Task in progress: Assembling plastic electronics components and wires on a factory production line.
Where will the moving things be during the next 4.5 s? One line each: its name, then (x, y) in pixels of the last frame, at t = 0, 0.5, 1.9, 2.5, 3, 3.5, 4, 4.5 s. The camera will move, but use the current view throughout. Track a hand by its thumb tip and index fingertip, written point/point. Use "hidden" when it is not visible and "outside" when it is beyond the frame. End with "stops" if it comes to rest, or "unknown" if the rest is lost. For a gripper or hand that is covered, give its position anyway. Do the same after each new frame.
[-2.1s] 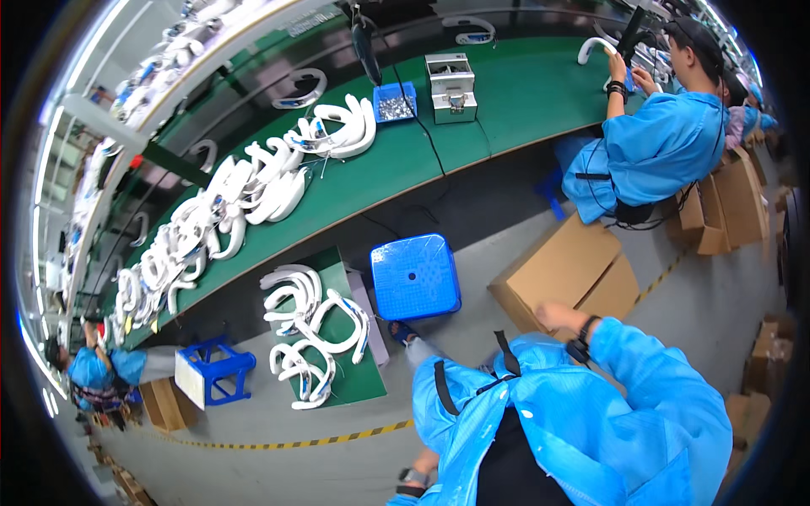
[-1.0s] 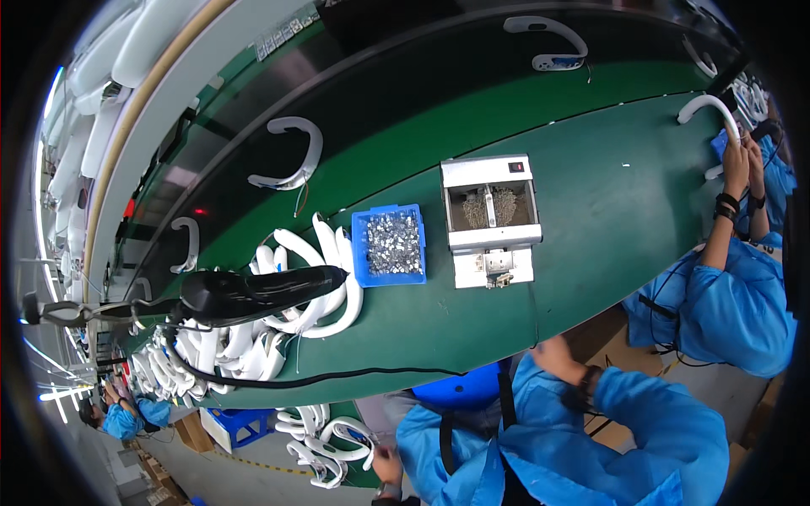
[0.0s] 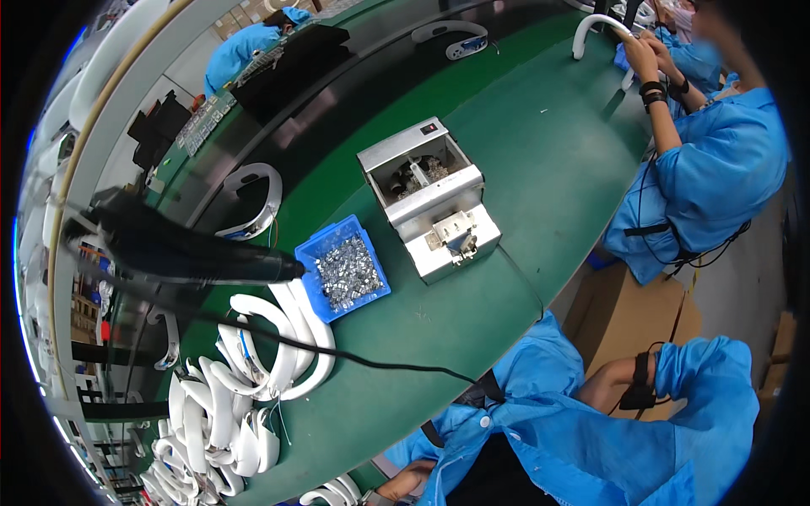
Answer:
white curved plastic housing with circuit board: (172, 336) (172, 336) (172, 336) (172, 336) (172, 336) (172, 336) (172, 336) (239, 229)
blue bin of small metal parts: (343, 268) (343, 268) (353, 263) (377, 228) (383, 241) (378, 238) stops
left hand: (435, 468)/(444, 466) (435, 453)/(441, 439) (382, 294)/(387, 290) (409, 270)/(414, 260) (416, 275)/(422, 263) (385, 322)/(387, 300) (203, 287)/(202, 277) (245, 236)/(236, 238)
right hand: (591, 431)/(566, 432) (538, 347)/(527, 341) (481, 432)/(404, 333) unknown

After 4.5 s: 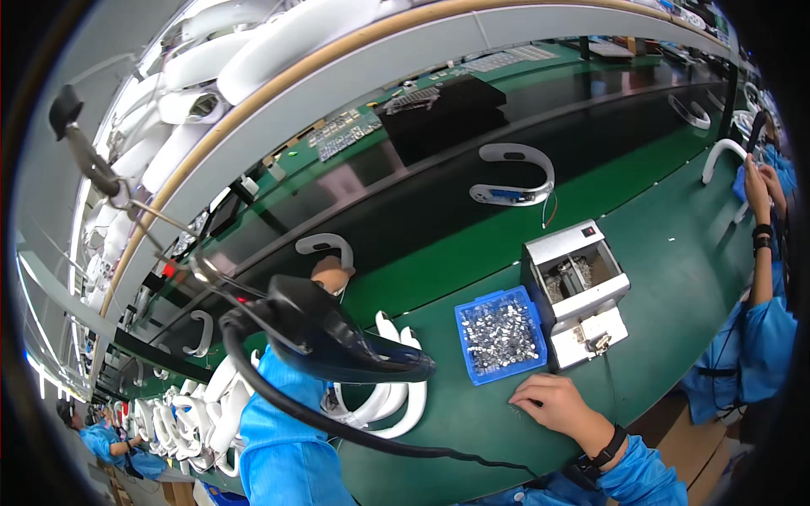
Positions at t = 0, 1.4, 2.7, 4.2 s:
white curved plastic housing with circuit board: (343, 254) (373, 479) (407, 441) (377, 458)
left hand: (356, 271)/(345, 269) (412, 407)/(431, 382) (446, 414)/(444, 376) (449, 410)/(459, 394)
right hand: (521, 403)/(518, 399) (496, 342)/(494, 339) (480, 414)/(473, 412) (452, 411)/(455, 405)

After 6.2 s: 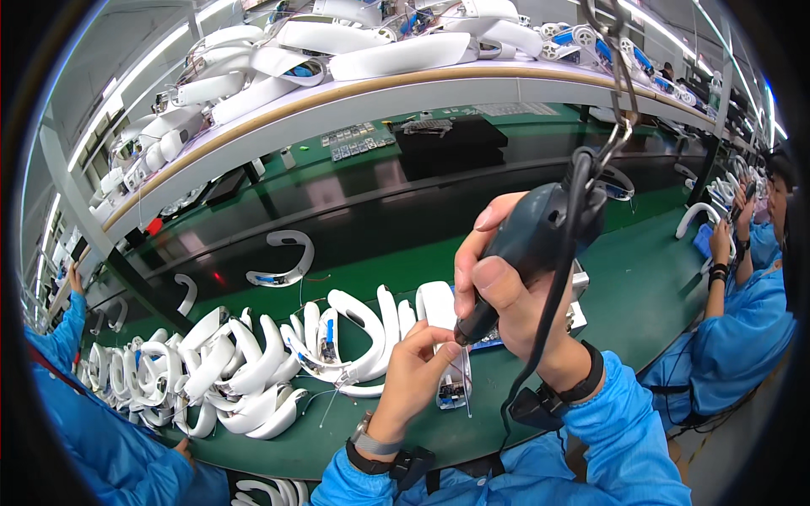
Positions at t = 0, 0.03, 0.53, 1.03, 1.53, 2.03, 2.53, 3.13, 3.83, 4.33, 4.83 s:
white curved plastic housing with circuit board: (440, 323) (439, 322) (449, 324) (452, 335) (443, 330) (444, 331) (441, 324) (447, 332) (441, 337) (437, 342) (447, 376)
black corded electric screwdriver: (525, 253) (524, 252) (537, 232) (535, 239) (507, 268) (508, 271) (543, 268) (527, 270) (487, 291) (477, 311) (457, 299)
left hand: (459, 345)/(459, 343) (458, 345)/(459, 343) (446, 352)/(424, 301) (445, 351)/(418, 297) (449, 350)/(417, 294) (449, 348)/(420, 293) (458, 349)/(463, 336) (453, 344)/(451, 305) (453, 349)/(437, 303) (455, 351)/(437, 299) (447, 351)/(441, 314)
right hand: (482, 266)/(489, 216) (478, 263)/(486, 214) (487, 268)/(477, 210) (594, 250)/(471, 229) (583, 247)/(449, 251) (598, 255)/(460, 254) (649, 246)/(498, 235) (616, 244)/(468, 249) (555, 310)/(426, 277) (533, 323)/(423, 286) (519, 319)/(423, 293)

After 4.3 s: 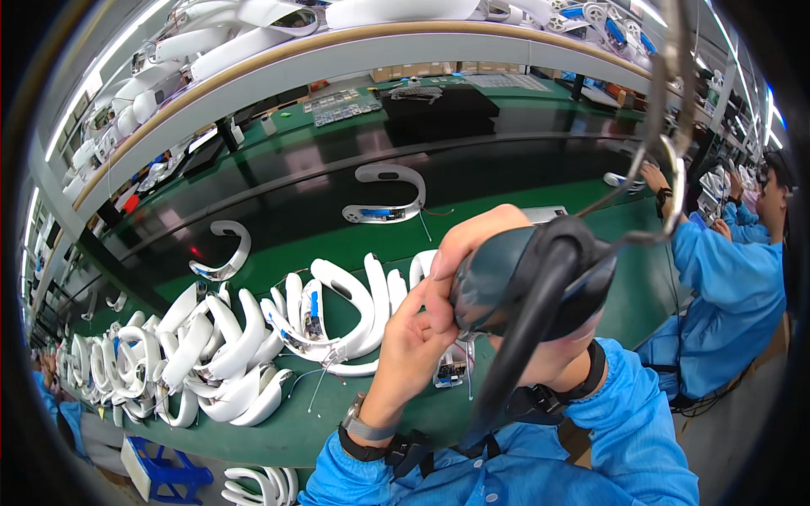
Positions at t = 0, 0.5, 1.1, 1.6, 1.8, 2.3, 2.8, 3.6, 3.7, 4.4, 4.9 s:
white curved plastic housing with circuit board: (437, 316) (448, 355) (441, 310) (442, 305) (445, 305) (438, 305) (456, 347) (458, 361) (465, 360) (463, 298) (460, 294)
black corded electric screwdriver: (525, 281) (491, 266) (476, 195) (476, 195) (476, 195) (476, 195) (516, 197) (568, 232) (576, 224) (588, 195) (596, 245)
left hand: (457, 326)/(437, 269) (448, 326)/(440, 285) (448, 327)/(448, 301) (445, 327)/(458, 320) (463, 335)/(468, 318) (471, 334)/(469, 330) (466, 335)/(466, 332) (462, 340)/(458, 343) (468, 338)/(466, 342) (476, 339)/(452, 294) (482, 329)/(472, 299)
right hand: (619, 295)/(443, 251) (586, 290)/(444, 260) (506, 345)/(508, 338) (491, 364)/(493, 358) (497, 338)/(497, 336) (503, 315)/(501, 300) (486, 237)/(486, 188) (512, 275)/(535, 213) (516, 274)/(533, 210) (560, 226)/(541, 158) (686, 239)/(569, 193)

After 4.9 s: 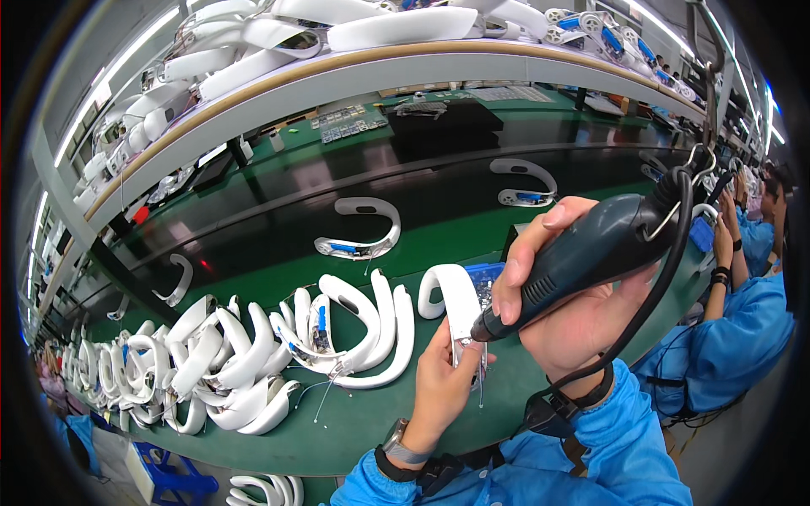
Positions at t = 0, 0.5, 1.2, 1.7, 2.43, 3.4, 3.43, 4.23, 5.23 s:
white curved plastic housing with circuit board: (461, 307) (459, 306) (458, 306) (462, 306) (464, 306) (445, 328) (441, 331) (378, 433) (416, 454)
black corded electric screwdriver: (582, 259) (569, 271) (554, 322) (539, 328) (497, 288) (566, 218) (570, 218) (444, 238) (444, 238)
left hand: (482, 341)/(473, 312) (476, 345)/(467, 311) (475, 344)/(467, 309) (477, 343)/(468, 307) (481, 342)/(466, 307) (444, 360)/(450, 336) (436, 359)/(443, 333) (385, 410)/(402, 390) (400, 462)/(418, 434)
right hand: (675, 249)/(554, 210) (662, 264)/(541, 226) (661, 317)/(555, 267) (672, 321)/(574, 266) (635, 268)/(492, 231) (587, 215)/(566, 181) (588, 230)/(594, 188) (423, 463)/(418, 464) (443, 449)/(438, 444)

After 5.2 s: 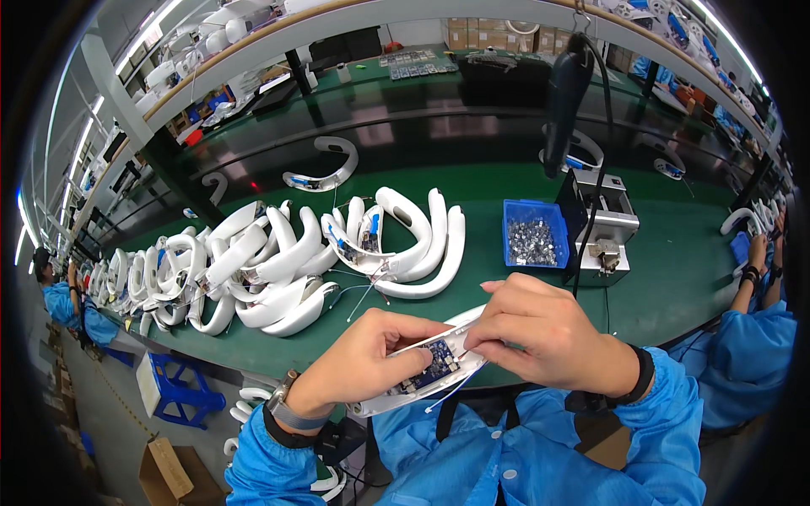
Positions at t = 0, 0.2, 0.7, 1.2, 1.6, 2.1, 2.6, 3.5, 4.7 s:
white curved plastic housing with circuit board: (449, 352) (451, 353) (451, 350) (445, 352) (449, 349) (463, 339) (475, 333) (479, 341) (475, 347)
left hand: (431, 359)/(454, 335) (435, 361)/(458, 338) (453, 363)/(461, 342) (446, 363)/(455, 348) (456, 350)/(463, 341) (464, 350)/(476, 338) (469, 348)/(475, 327) (458, 355)/(465, 328) (473, 369)/(474, 343)
right hand: (479, 349)/(477, 338) (476, 356)/(474, 344) (473, 359)/(479, 350) (467, 364)/(481, 352) (475, 349)/(485, 340) (498, 365)/(488, 354) (500, 347)/(505, 335) (504, 346)/(512, 332) (497, 375)/(503, 362)

